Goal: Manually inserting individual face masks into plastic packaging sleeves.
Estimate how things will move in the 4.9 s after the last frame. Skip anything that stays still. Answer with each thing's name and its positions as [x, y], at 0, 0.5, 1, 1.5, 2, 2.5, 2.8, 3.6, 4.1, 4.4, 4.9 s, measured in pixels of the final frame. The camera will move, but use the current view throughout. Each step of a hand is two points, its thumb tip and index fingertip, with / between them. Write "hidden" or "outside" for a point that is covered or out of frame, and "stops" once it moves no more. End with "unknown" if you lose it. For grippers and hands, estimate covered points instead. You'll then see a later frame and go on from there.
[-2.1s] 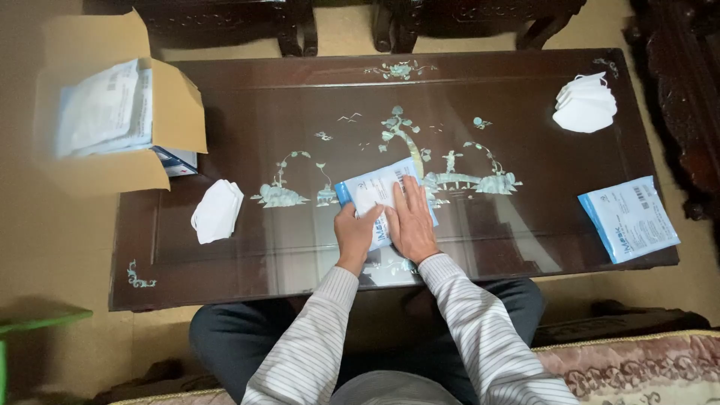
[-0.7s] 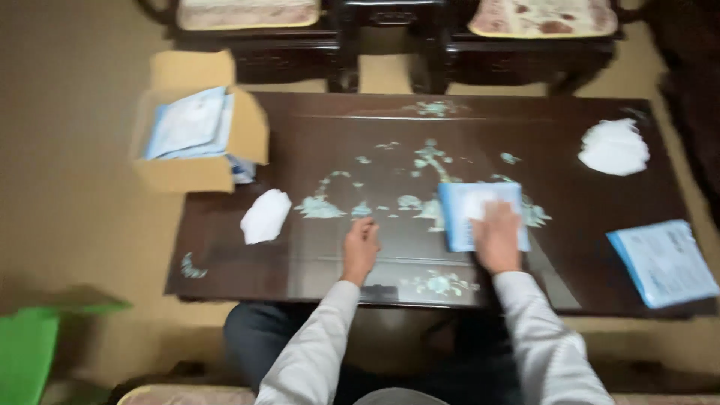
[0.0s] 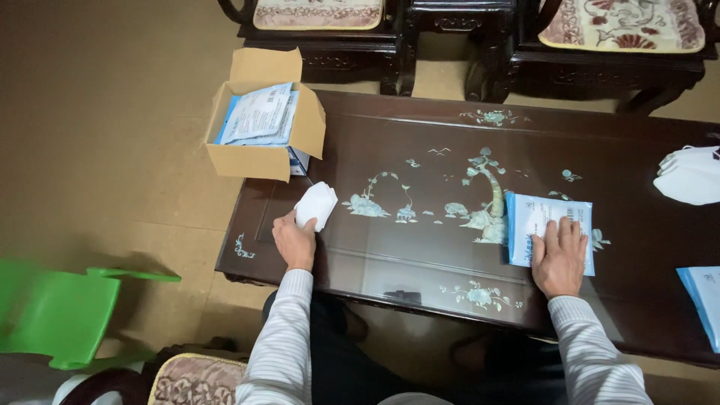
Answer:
blue and white plastic mask sleeve: [549, 233] [548, 233] [549, 233] [549, 233] [549, 233] [549, 233] [549, 233] [545, 232] [481, 230] [464, 232] [468, 232]
white folded face mask: [314, 207] [311, 198] [436, 221] [433, 216] [436, 213] [433, 234] [433, 230] [436, 231] [442, 235] [425, 233] hidden
left hand: [314, 221]/[292, 211] [308, 207]/[300, 209] [423, 224]/[423, 222] [434, 225]/[430, 225] [432, 228]/[431, 227] [405, 207]/[426, 212] [434, 224]/[431, 223] [433, 225]/[432, 223] [435, 231]/[433, 230] [423, 228]/[425, 229] [469, 221]/[453, 222]
right hand: [535, 239]/[551, 223] [533, 234]/[550, 220] [538, 235]/[560, 221] [440, 224]/[440, 228] [443, 229]/[442, 231] [446, 230]/[451, 222] [461, 224]/[464, 221] [522, 236]/[525, 238] [463, 243]/[465, 244] [453, 238]/[460, 231] [463, 236]/[478, 214]

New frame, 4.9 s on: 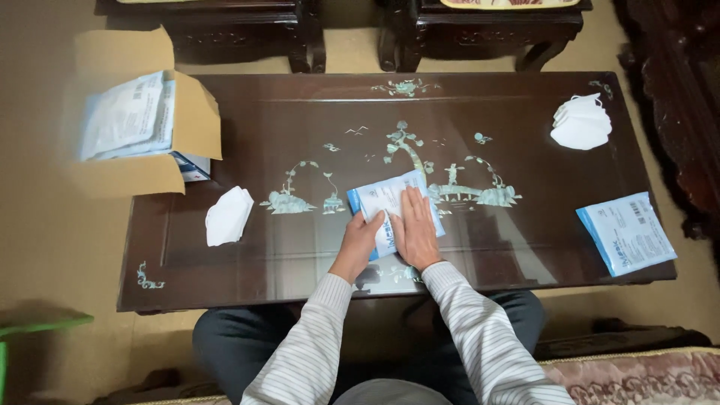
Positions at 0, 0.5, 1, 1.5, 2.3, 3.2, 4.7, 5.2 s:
blue and white plastic mask sleeve: [395, 214] [396, 211] [396, 212] [395, 211] [475, 200] stops
white folded face mask: [228, 216] [228, 216] [228, 216] [228, 216] [228, 216] [228, 209] [370, 199] [373, 194]
left hand: [393, 204]/[379, 206] [393, 209]/[385, 210] [387, 209]/[378, 206] [353, 210]/[342, 207] [322, 211]/[318, 207] [228, 225]/[211, 223] [367, 209]/[367, 210] [369, 213]/[369, 211]
right hand: [392, 217]/[403, 192] [393, 216]/[403, 192] [390, 219]/[397, 194] [384, 217]/[391, 193] [463, 200]/[473, 182] [462, 200]/[472, 183] [378, 209]/[377, 209] [381, 211]/[379, 212]

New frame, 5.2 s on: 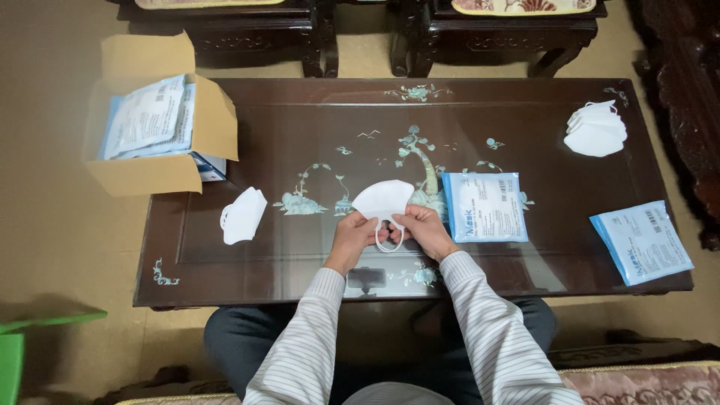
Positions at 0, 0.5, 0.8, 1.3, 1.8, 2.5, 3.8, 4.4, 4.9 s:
blue and white plastic mask sleeve: [485, 207] [485, 207] [485, 207] [484, 206] [451, 209] [411, 222] [411, 217] [411, 219] [428, 215]
white folded face mask: [384, 199] [387, 227] [382, 220] [381, 222] [400, 230] [378, 227] hidden hidden hidden
left hand: [379, 218]/[379, 215] [377, 237]/[377, 221] [352, 201]/[372, 202] [378, 212]/[375, 211] [398, 219]/[394, 218] [372, 205]/[381, 214] [408, 211]/[399, 209] [397, 218]/[391, 222] [314, 215]/[308, 223]
right hand: [391, 216]/[389, 217] [408, 199]/[395, 208] [393, 213]/[397, 205] [442, 212]/[463, 197] [435, 216]/[436, 216] [402, 220]/[415, 204] [408, 220]/[414, 196] [402, 223]/[407, 199] [414, 218]/[421, 197]

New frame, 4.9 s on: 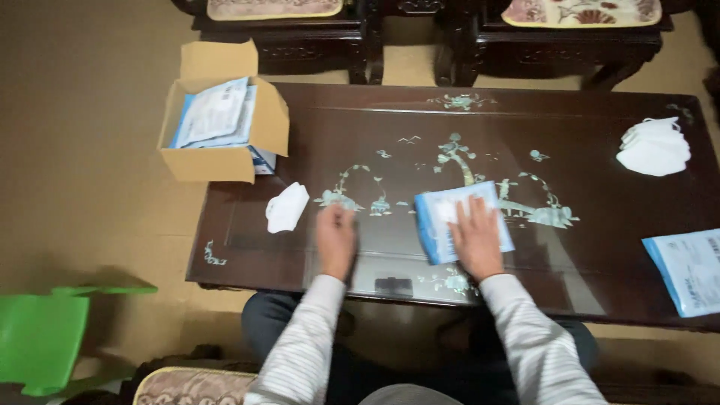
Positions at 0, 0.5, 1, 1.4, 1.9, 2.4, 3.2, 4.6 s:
blue and white plastic mask sleeve: [464, 222] [516, 215] [516, 215] [516, 215] [516, 215] [516, 215] [515, 215] [450, 229]
white folded face mask: [287, 207] [287, 204] [331, 203] [415, 210] [417, 206] [419, 235] [415, 224] [414, 231]
left hand: [351, 212]/[346, 219] [290, 222]/[266, 215] [316, 215]/[311, 210] [411, 215]/[407, 214] [411, 218]/[409, 221] [411, 229]/[411, 225] [413, 219]/[411, 218] [410, 218]/[419, 224]
right hand: [449, 224]/[458, 203] [503, 213]/[512, 195] [475, 217]/[503, 194] [421, 215]/[421, 219] [422, 219]/[421, 226] [436, 219]/[430, 214] [477, 224]/[498, 208] [438, 236]/[447, 225]

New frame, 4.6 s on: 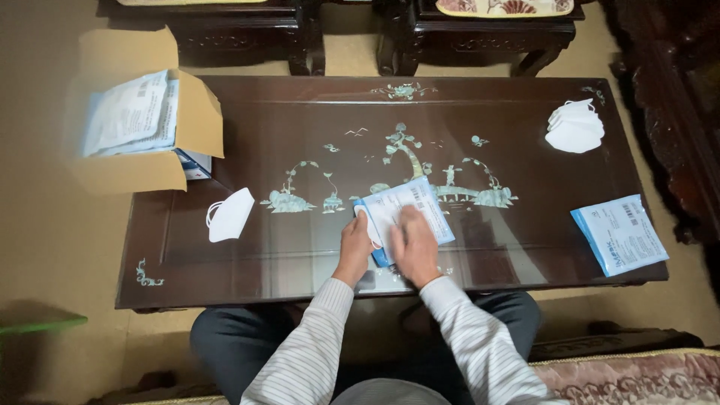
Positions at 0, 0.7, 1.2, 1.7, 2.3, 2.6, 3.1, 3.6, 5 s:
blue and white plastic mask sleeve: [404, 219] [403, 219] [405, 220] [405, 221] [407, 221] [409, 220] [426, 211] [452, 198] [452, 198]
white folded face mask: [231, 215] [231, 215] [231, 215] [231, 215] [231, 215] [231, 215] [235, 213] [365, 207] [367, 226]
left hand: [363, 212]/[373, 218] [396, 219]/[382, 220] [394, 212]/[389, 216] [388, 221]/[385, 220] [390, 223]/[383, 226] [354, 211]/[344, 209] [233, 226]/[210, 226] [339, 213]/[331, 210] [349, 214]/[357, 207]
right hand: [393, 227]/[401, 215] [403, 221]/[413, 196] [401, 223]/[410, 197] [399, 225]/[406, 200] stops

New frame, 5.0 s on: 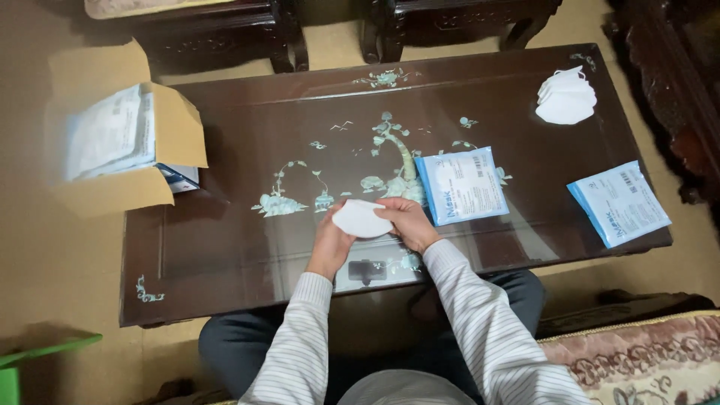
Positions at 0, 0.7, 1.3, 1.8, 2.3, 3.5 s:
blue and white plastic mask sleeve: [461, 186] [459, 186] [432, 197] [404, 212] [399, 213] [403, 207]
white folded face mask: [363, 218] [362, 211] [380, 221] [376, 217] [371, 218] hidden
left hand: [344, 208]/[352, 200] [359, 207]/[356, 205] [375, 213]/[374, 212] [379, 218]/[380, 220] [352, 197]/[381, 206] [391, 202]/[381, 204]
right hand: [374, 210]/[376, 203] [426, 198]/[444, 182] [426, 206]/[429, 205] [392, 227]/[395, 226] [401, 212]/[409, 186] [397, 210]/[401, 186]

